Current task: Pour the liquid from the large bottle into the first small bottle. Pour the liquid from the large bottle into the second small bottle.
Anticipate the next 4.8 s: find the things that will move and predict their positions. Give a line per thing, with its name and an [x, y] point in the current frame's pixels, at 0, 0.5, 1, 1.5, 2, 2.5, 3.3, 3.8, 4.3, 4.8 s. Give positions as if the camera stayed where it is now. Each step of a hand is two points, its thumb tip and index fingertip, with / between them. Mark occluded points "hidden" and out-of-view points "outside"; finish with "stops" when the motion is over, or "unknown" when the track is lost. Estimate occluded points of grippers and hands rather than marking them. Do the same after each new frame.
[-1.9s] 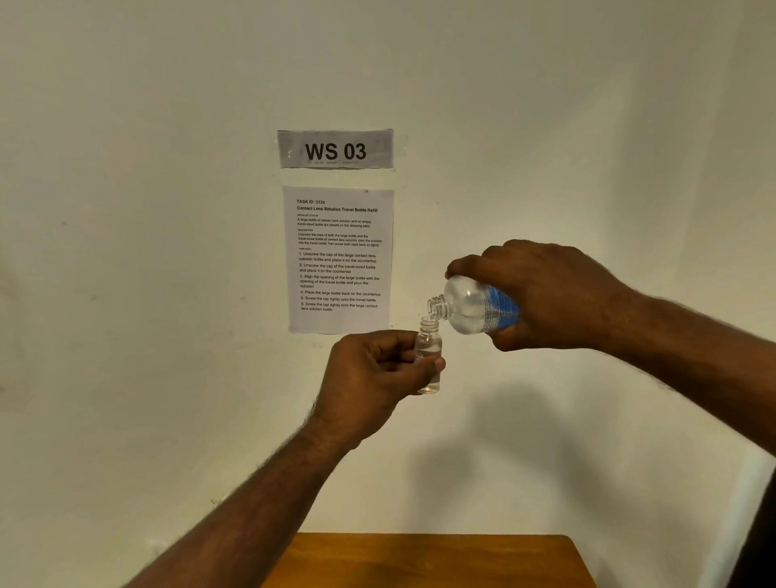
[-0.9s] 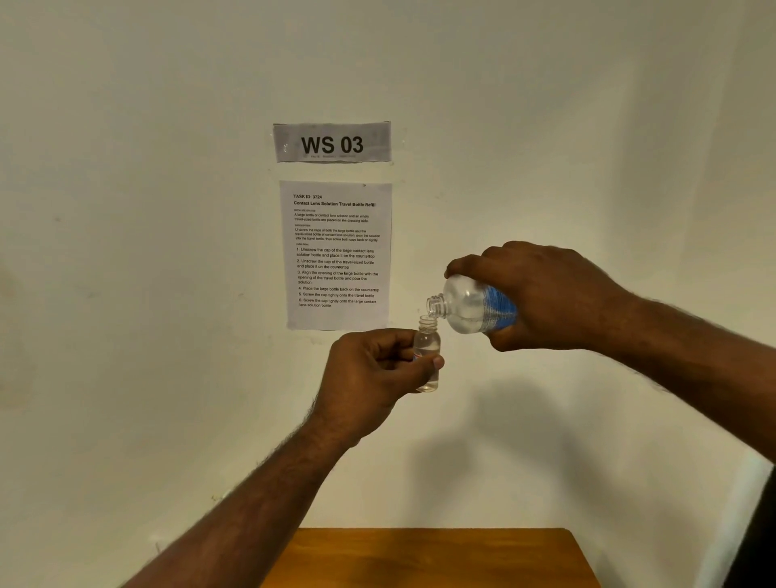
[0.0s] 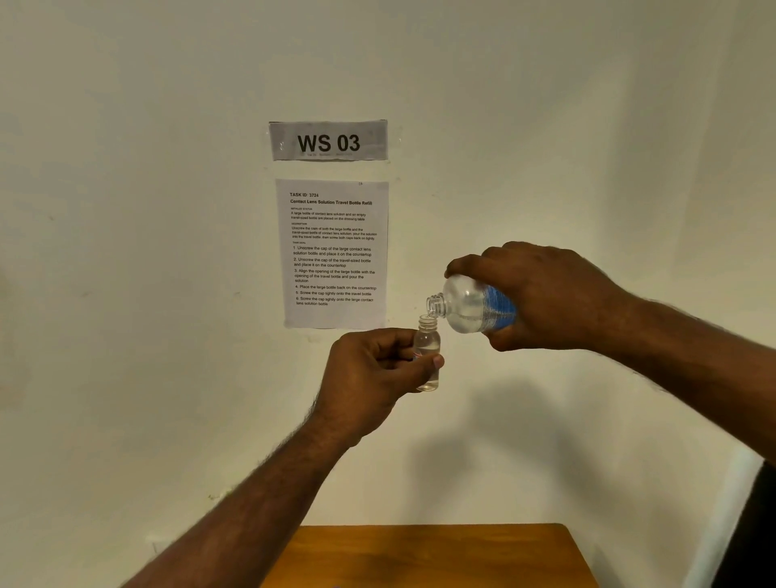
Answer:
large clear bottle with blue label: [480, 304] [456, 360] [429, 508] outside outside outside outside [512, 490] [471, 323] [482, 305]
small clear bottle: [427, 355] [410, 381] [335, 511] outside outside outside outside outside hidden hidden
small clear bottle: hidden hidden outside outside outside outside outside [423, 471] [419, 358] [420, 345]
left hand: [433, 360]/[429, 340] [418, 386]/[416, 364] [339, 523]/[339, 494] outside outside outside outside [430, 491]/[426, 483] [428, 372]/[422, 376] [427, 362]/[424, 353]
right hand: [486, 336]/[455, 270] [442, 401]/[442, 331] [398, 530]/[424, 460] outside/[423, 564] outside/[418, 582] outside/[446, 582] outside [485, 501]/[507, 446] [445, 362]/[457, 296] [466, 348]/[462, 273]

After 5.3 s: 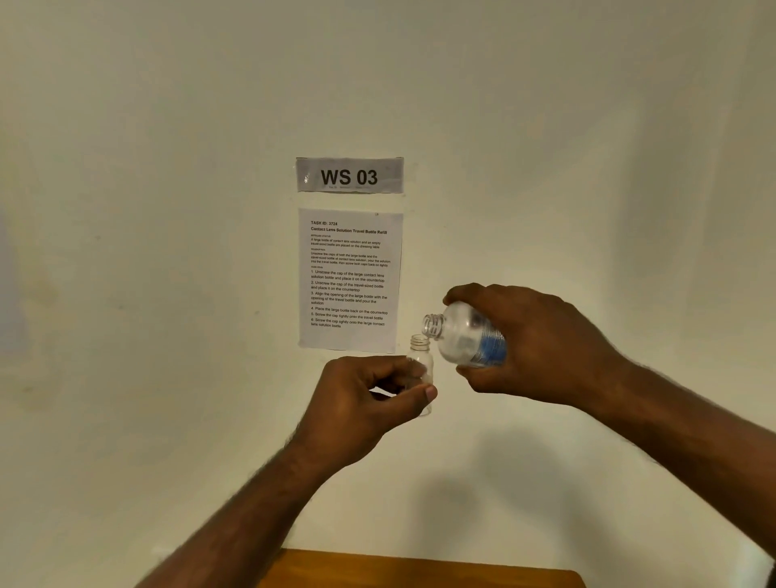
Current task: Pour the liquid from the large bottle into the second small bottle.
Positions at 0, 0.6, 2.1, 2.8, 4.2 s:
large clear bottle with blue label: [473, 336] [454, 332] stops
small clear bottle: [420, 376] [405, 379] stops
left hand: [427, 390]/[422, 384] [413, 392]/[410, 383] stops
right hand: [462, 376]/[452, 304] [457, 367]/[431, 301] stops

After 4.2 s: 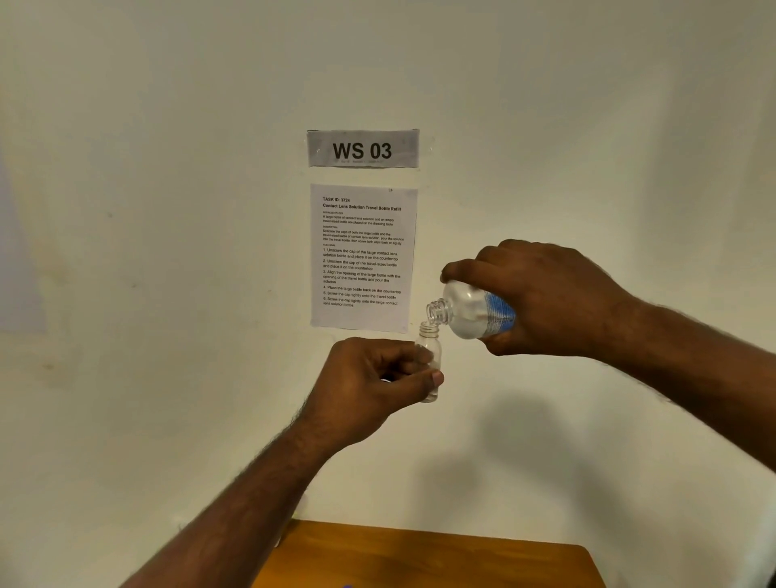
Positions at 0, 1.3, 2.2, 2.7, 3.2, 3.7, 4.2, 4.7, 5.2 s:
large clear bottle with blue label: [479, 310] [473, 310] [473, 310] [472, 311] [472, 312] [475, 314] [478, 318] [485, 321] [493, 322]
small clear bottle: [427, 361] [421, 361] [421, 361] [422, 362] [421, 364] [423, 366] [426, 368] [433, 370] [444, 371]
left hand: [432, 374]/[428, 363] [428, 372]/[429, 361] [426, 372]/[429, 359] [426, 375]/[429, 364] [427, 374]/[427, 368] [428, 376]/[429, 368] [432, 376]/[433, 370] [438, 379]/[439, 371] [448, 380]/[450, 371]
right hand: [484, 340]/[452, 273] [478, 337]/[445, 274] [478, 338]/[444, 274] [479, 339]/[443, 276] [478, 340]/[443, 277] [481, 342]/[446, 279] [483, 348]/[451, 282] [492, 349]/[458, 287] [499, 350]/[467, 288]

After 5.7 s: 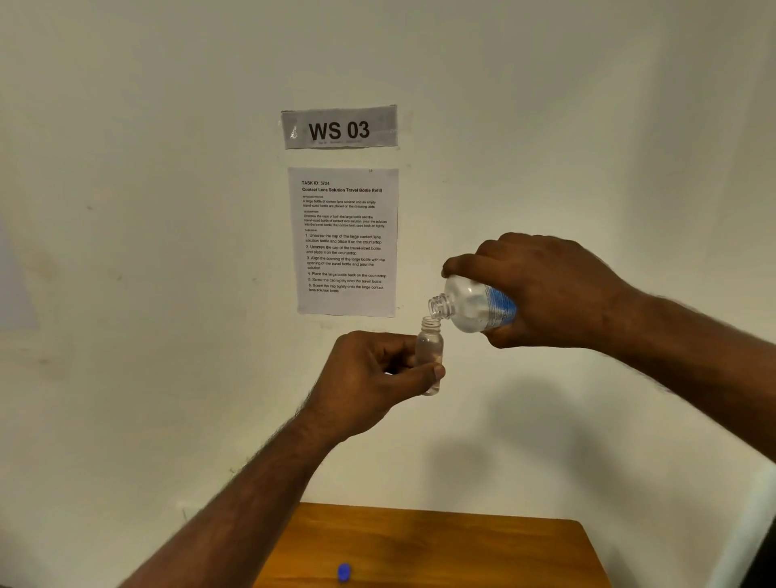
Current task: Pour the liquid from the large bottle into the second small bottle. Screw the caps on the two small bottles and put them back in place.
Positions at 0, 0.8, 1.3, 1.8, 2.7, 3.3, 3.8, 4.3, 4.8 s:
large clear bottle with blue label: [481, 304] [519, 404] [505, 514] [473, 537] [464, 550] stops
small clear bottle: [429, 356] [463, 419] [443, 556] outside outside outside stops
left hand: [435, 366]/[436, 357] [470, 432]/[469, 417] [452, 578]/[442, 553] outside outside outside outside outside outside
right hand: [489, 331]/[454, 269] [495, 441]/[499, 368] [488, 531]/[497, 474] [459, 556]/[479, 517] [453, 576]/[476, 530] outside/[476, 573] outside outside outside

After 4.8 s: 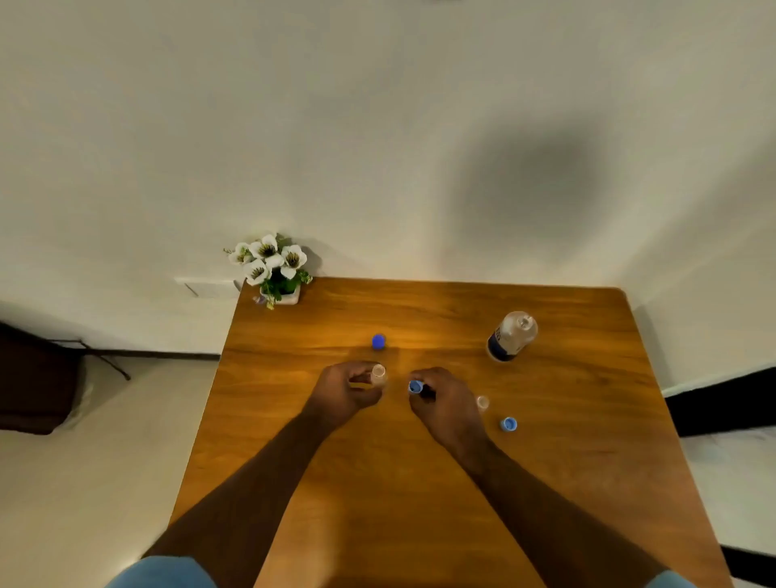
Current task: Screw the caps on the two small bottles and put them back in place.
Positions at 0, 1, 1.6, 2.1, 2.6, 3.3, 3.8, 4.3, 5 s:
small clear bottle: [378, 376] outside outside outside outside outside outside [557, 92] [568, 288]
small light blue cap: [416, 387] outside outside outside outside outside outside [577, 34] [576, 274]
left hand: [382, 391]/[383, 372] outside outside outside outside outside outside [563, 113]/[573, 63] [505, 285]/[477, 254]
right hand: [412, 394]/[409, 376] outside outside outside outside outside outside [559, 74]/[565, 60] [567, 281]/[574, 284]

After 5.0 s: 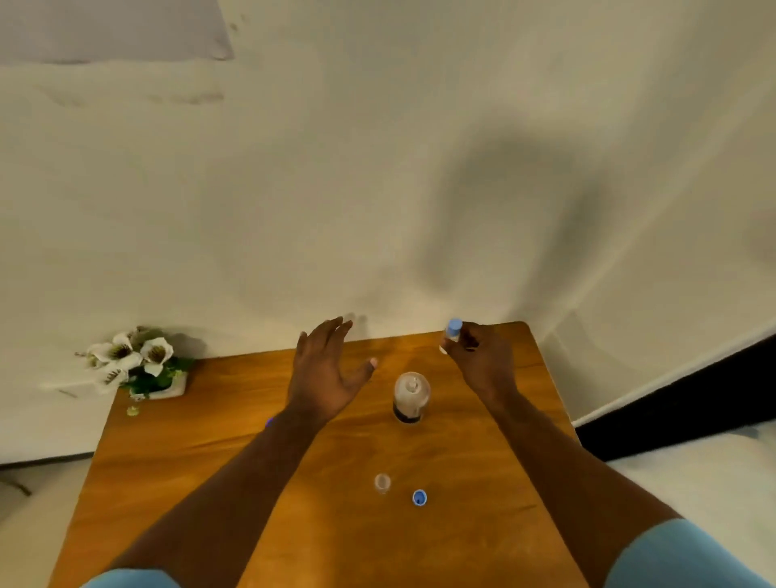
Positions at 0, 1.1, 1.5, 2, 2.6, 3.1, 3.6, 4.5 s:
small clear bottle: [382, 484] [382, 484] [382, 484] [376, 483] [282, 378] [116, 275] [118, 225] [163, 191]
small light blue cap: [453, 329] [450, 346] stops
small light blue cap: [420, 497] [420, 497] [420, 497] [417, 486] [322, 348] [111, 203] [104, 113] [119, 54]
left hand: [373, 358]/[349, 323] [358, 409]/[352, 372] [372, 510]/[373, 455] [387, 492]/[381, 463] [306, 384]/[300, 353] [188, 293]/[183, 255] [202, 225]/[183, 186] [226, 186]/[218, 147]
right hand: [444, 338]/[453, 339] [443, 425]/[452, 409] [413, 520]/[423, 475] [414, 498]/[409, 481] [322, 366]/[314, 342] [133, 207]/[81, 175] outside/[107, 39] outside

